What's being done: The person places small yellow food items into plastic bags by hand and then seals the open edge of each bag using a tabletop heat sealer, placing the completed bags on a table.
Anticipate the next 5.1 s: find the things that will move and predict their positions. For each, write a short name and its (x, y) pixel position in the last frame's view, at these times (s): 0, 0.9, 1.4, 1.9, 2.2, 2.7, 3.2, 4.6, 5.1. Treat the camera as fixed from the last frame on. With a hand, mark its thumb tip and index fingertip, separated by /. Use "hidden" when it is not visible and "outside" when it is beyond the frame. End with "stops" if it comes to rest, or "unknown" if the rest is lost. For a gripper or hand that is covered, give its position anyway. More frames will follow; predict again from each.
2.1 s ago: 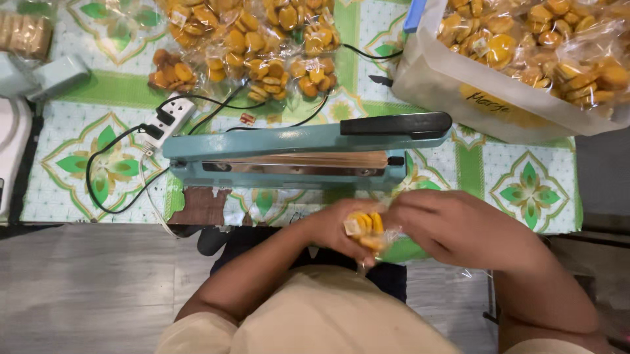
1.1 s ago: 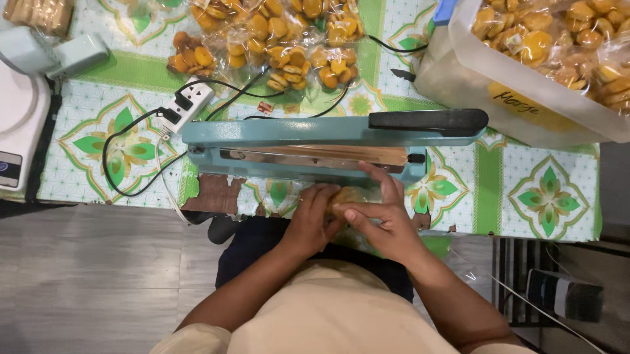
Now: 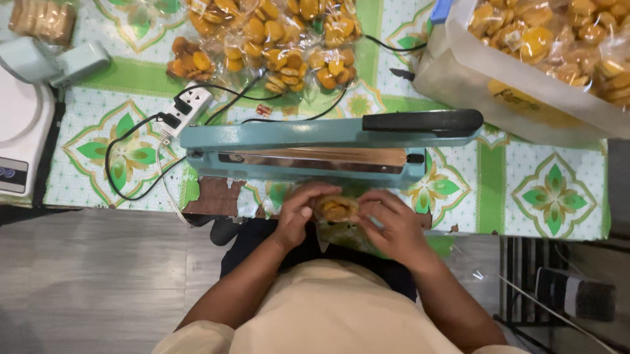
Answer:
clear bag of yellow biscuits: (336, 209) (337, 204) (346, 205) (350, 191) (347, 194) (343, 192) (346, 194) (312, 156) (298, 2)
left hand: (315, 212)/(330, 194) (318, 195)/(327, 195) (334, 209)/(347, 193) (341, 200)/(349, 196) (338, 198)/(349, 198) (344, 209)/(321, 180) (354, 212)/(348, 181) (324, 217)/(302, 150) (302, 228)/(289, 190)
right hand: (353, 220)/(363, 214) (363, 214)/(371, 197) (367, 173)/(365, 167) (470, 75)/(452, 80) (354, 160)/(387, 153) (357, 160)/(388, 151) (357, 160)/(387, 150) (554, 29)/(564, 19) unknown

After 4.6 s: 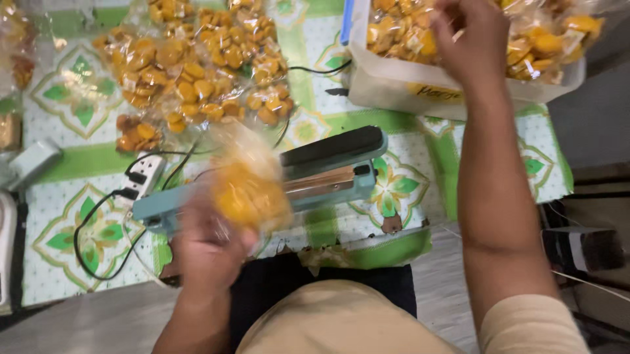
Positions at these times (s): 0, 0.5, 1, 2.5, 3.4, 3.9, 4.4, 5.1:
clear bag of yellow biscuits: (246, 189) (186, 56) hidden hidden hidden hidden hidden hidden
clear bag of yellow biscuits: hidden hidden hidden (304, 227) (308, 213) (302, 216) stops
left hand: (259, 248)/(224, 190) (251, 261)/(226, 229) (317, 277)/(323, 209) (311, 238)/(304, 210) (311, 226)/(315, 219) (300, 222)/(307, 219) (300, 224)/(306, 217) (299, 222)/(305, 215)

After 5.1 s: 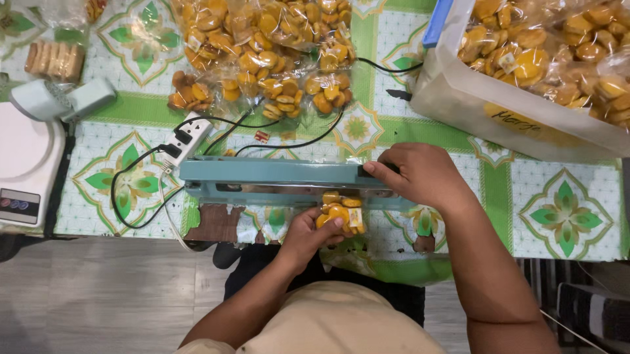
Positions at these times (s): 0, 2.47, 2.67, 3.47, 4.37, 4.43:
clear bag of yellow biscuits: hidden hidden (596, 160) (351, 250) (336, 225) (336, 225)
left hand: (338, 220)/(342, 213) (347, 263)/(350, 221) (384, 281)/(382, 210) (345, 275)/(369, 236) (336, 244)/(332, 203) (336, 238)/(335, 206)

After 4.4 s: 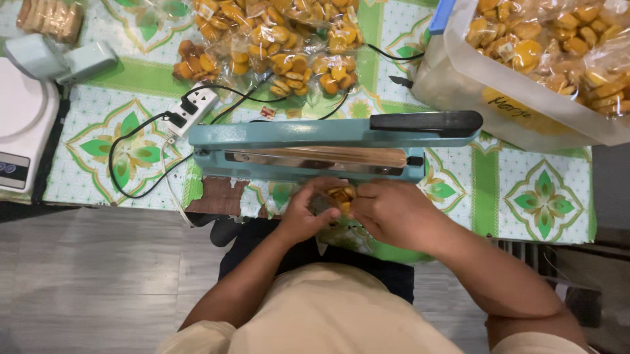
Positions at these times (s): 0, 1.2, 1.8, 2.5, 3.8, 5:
clear bag of yellow biscuits: (342, 198) (343, 200) (345, 202) (343, 188) (343, 190) (286, 169)
left hand: (340, 212)/(338, 181) (333, 194)/(332, 182) (306, 189)/(338, 184) (337, 188)/(342, 191) (341, 203)/(340, 180) (303, 158)/(296, 128)
right hand: (359, 219)/(360, 217) (357, 193)/(360, 189) (378, 173)/(379, 168) (412, 134)/(415, 127) (414, 140)/(414, 140) (565, 131)/(597, 114)

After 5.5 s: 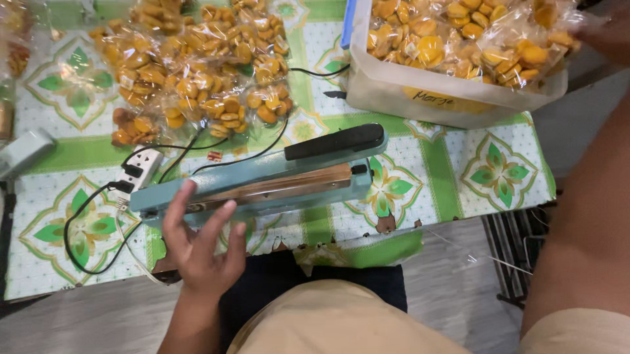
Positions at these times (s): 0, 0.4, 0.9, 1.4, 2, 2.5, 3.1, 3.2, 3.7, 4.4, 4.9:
teal heat sealer with black handle: (261, 178) (261, 178) (261, 178) (261, 178) (261, 178) (261, 178) (261, 178) (261, 178) (261, 178) (261, 178) (263, 191)
clear bag of yellow biscuits: (559, 41) (588, 72) (318, 252) (300, 240) (291, 245) (287, 242) (288, 242) (287, 239) (288, 247) (296, 220) (295, 219)
left hand: (241, 221)/(230, 204) (307, 274)/(306, 237) (328, 279)/(340, 225) (315, 246)/(300, 217) (312, 251)/(302, 218) (311, 256)/(297, 214) (279, 227)/(285, 224) (273, 224)/(280, 222) (259, 236)/(280, 221) (292, 224)/(303, 218) (292, 227)/(294, 218)
right hand: (560, 27)/(573, 10) (550, 80)/(551, 54) (357, 249)/(337, 244) (307, 262)/(314, 248) (302, 276)/(296, 245) (305, 245)/(295, 237) (325, 251)/(318, 231) (312, 250)/(312, 220) (310, 215)/(306, 210) (354, 129)/(357, 119) (313, 181)/(339, 169)

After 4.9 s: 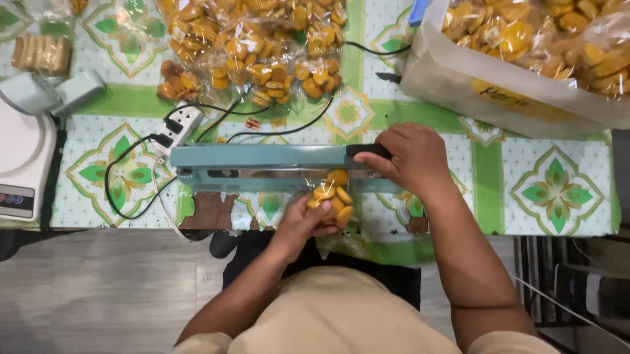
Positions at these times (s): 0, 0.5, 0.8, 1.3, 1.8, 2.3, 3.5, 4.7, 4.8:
clear bag of yellow biscuits: (332, 197) (331, 197) (332, 196) (331, 198) (330, 197) (237, 213) hidden hidden hidden
clear bag of yellow biscuits: hidden hidden hidden hidden hidden hidden (606, 71) (349, 226) (348, 221)
left hand: (325, 204)/(328, 196) (331, 213)/(323, 183) (329, 212)/(326, 188) (329, 212)/(330, 190) (325, 211)/(326, 192) (263, 197)/(251, 172) (296, 203)/(294, 184) (359, 246)/(363, 212) (351, 240)/(355, 208)
right hand: (358, 161)/(388, 153) (358, 159)/(385, 150) (359, 159)/(386, 150) (360, 159)/(384, 150) (374, 160)/(380, 137) (549, 101)/(575, 79) (604, 44)/(619, 37) (384, 248)/(369, 234) (385, 241)/(370, 226)

